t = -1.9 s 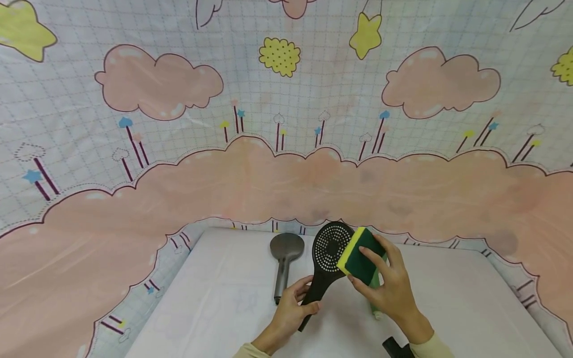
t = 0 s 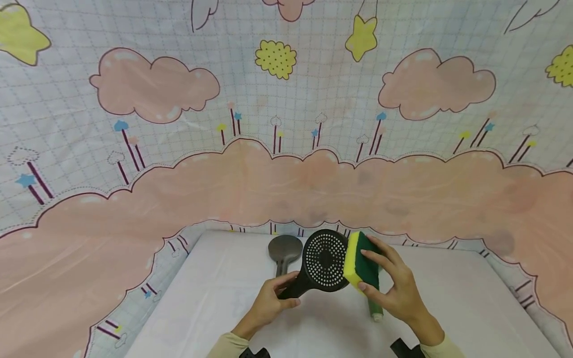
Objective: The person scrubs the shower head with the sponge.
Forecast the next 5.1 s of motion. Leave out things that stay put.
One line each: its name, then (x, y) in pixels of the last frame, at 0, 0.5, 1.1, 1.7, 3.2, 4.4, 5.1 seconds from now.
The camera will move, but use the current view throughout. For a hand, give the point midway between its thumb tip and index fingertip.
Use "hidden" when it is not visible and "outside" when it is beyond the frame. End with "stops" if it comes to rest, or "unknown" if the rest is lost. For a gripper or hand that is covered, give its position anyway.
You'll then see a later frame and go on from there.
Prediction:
yellow and green sponge: (361, 261) (360, 262) (365, 260) (363, 263) (352, 267) (355, 259) (343, 263)
left hand: (295, 286) (294, 285) (297, 286) (292, 288) (296, 282) (299, 283) (309, 284)
right hand: (354, 268) (354, 264) (360, 260) (357, 262) (339, 274) (345, 264) (332, 271)

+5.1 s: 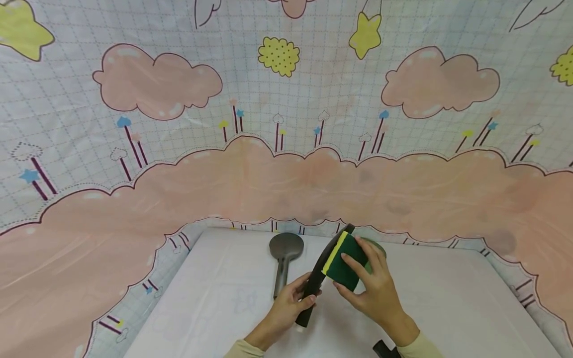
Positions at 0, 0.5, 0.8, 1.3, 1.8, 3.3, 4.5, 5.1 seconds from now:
black shower head: (321, 266) (325, 264) (326, 262) (324, 260) (324, 257) (321, 243) (333, 236) (328, 229)
yellow and green sponge: (345, 261) (353, 253) (352, 253) (343, 261) (339, 268) (326, 299) (333, 282) (331, 281)
left hand: (310, 282) (312, 285) (313, 286) (315, 285) (315, 283) (309, 261) (314, 260) (311, 253)
right hand: (333, 269) (341, 261) (339, 261) (331, 270) (327, 278) (312, 311) (323, 292) (320, 291)

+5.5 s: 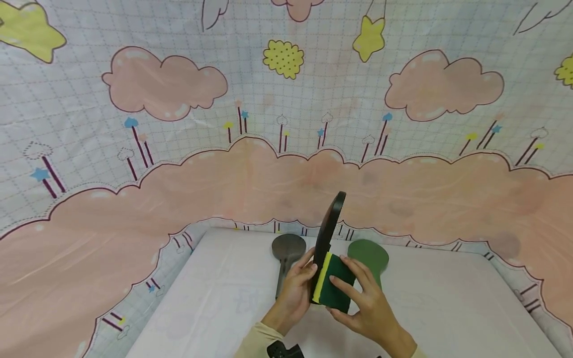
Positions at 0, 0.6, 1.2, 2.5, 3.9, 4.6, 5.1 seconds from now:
black shower head: (326, 235) (330, 236) (328, 237) (328, 238) (328, 249) (326, 250) (327, 255)
yellow and green sponge: (334, 282) (335, 278) (330, 289) (334, 289) (387, 264) (402, 271) (408, 277)
left hand: (313, 255) (314, 259) (311, 261) (312, 263) (316, 269) stops
right hand: (322, 292) (324, 289) (319, 301) (322, 300) (375, 273) (387, 278) (394, 283)

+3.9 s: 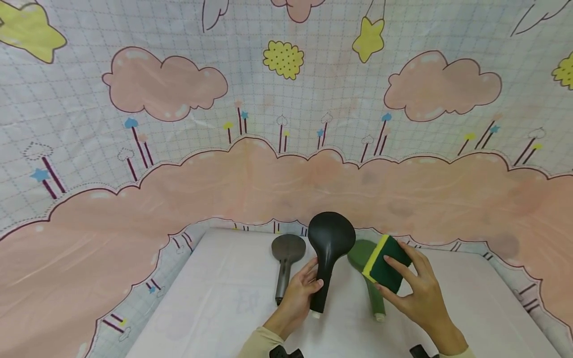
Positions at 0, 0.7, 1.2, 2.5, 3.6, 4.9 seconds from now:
black shower head: (329, 249) (326, 250) (327, 255) (327, 260) stops
yellow and green sponge: (387, 264) (402, 271) (407, 276) (400, 277) (381, 267) (373, 268)
left hand: (316, 269) (317, 264) (318, 266) (319, 272) (279, 266) (281, 272)
right hand: (375, 273) (387, 278) (394, 283) (389, 282) (369, 273) (363, 272)

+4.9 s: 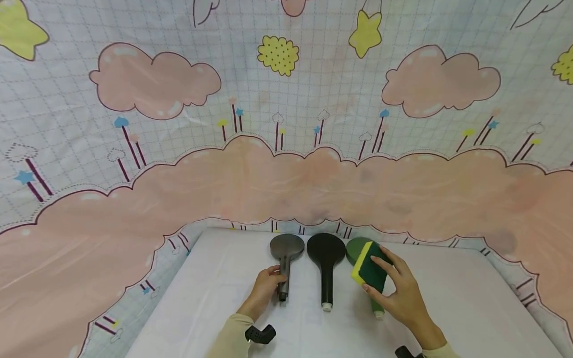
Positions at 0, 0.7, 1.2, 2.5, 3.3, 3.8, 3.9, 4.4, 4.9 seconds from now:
yellow and green sponge: (372, 266) (367, 261) (365, 259) (341, 266) (336, 267) (345, 260) (348, 257) (358, 254) (347, 265)
silver-gray shower head: (286, 256) (287, 249) (294, 240) (323, 237) (327, 232) (326, 236) (325, 239) (323, 245) (327, 243)
left hand: (279, 272) (280, 268) (286, 263) (314, 273) (312, 270) (309, 271) (309, 272) (305, 278) (309, 278)
right hand: (361, 271) (358, 266) (355, 265) (328, 272) (324, 276) (332, 267) (336, 266) (347, 261) (334, 273)

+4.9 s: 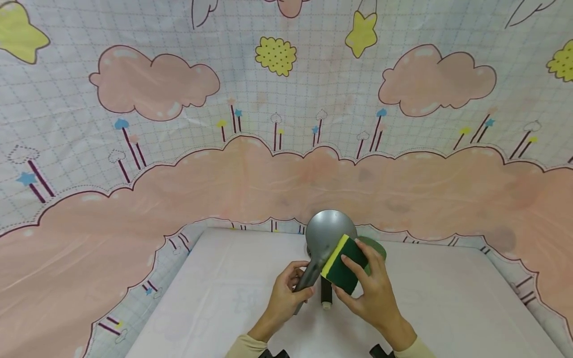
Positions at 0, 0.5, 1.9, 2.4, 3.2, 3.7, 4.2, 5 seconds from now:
yellow and green sponge: (345, 264) (346, 265) (345, 265) (348, 264) (364, 252) (350, 261) (349, 263) (360, 255)
silver-gray shower head: (326, 242) (326, 245) (328, 247) (329, 249) (328, 259) (326, 255) (326, 256) (329, 267)
left hand: (308, 277) (307, 279) (313, 282) (314, 279) (310, 292) (310, 290) (311, 291) (308, 298)
right hand: (332, 272) (335, 273) (333, 271) (338, 271) (354, 257) (338, 271) (338, 271) (352, 262)

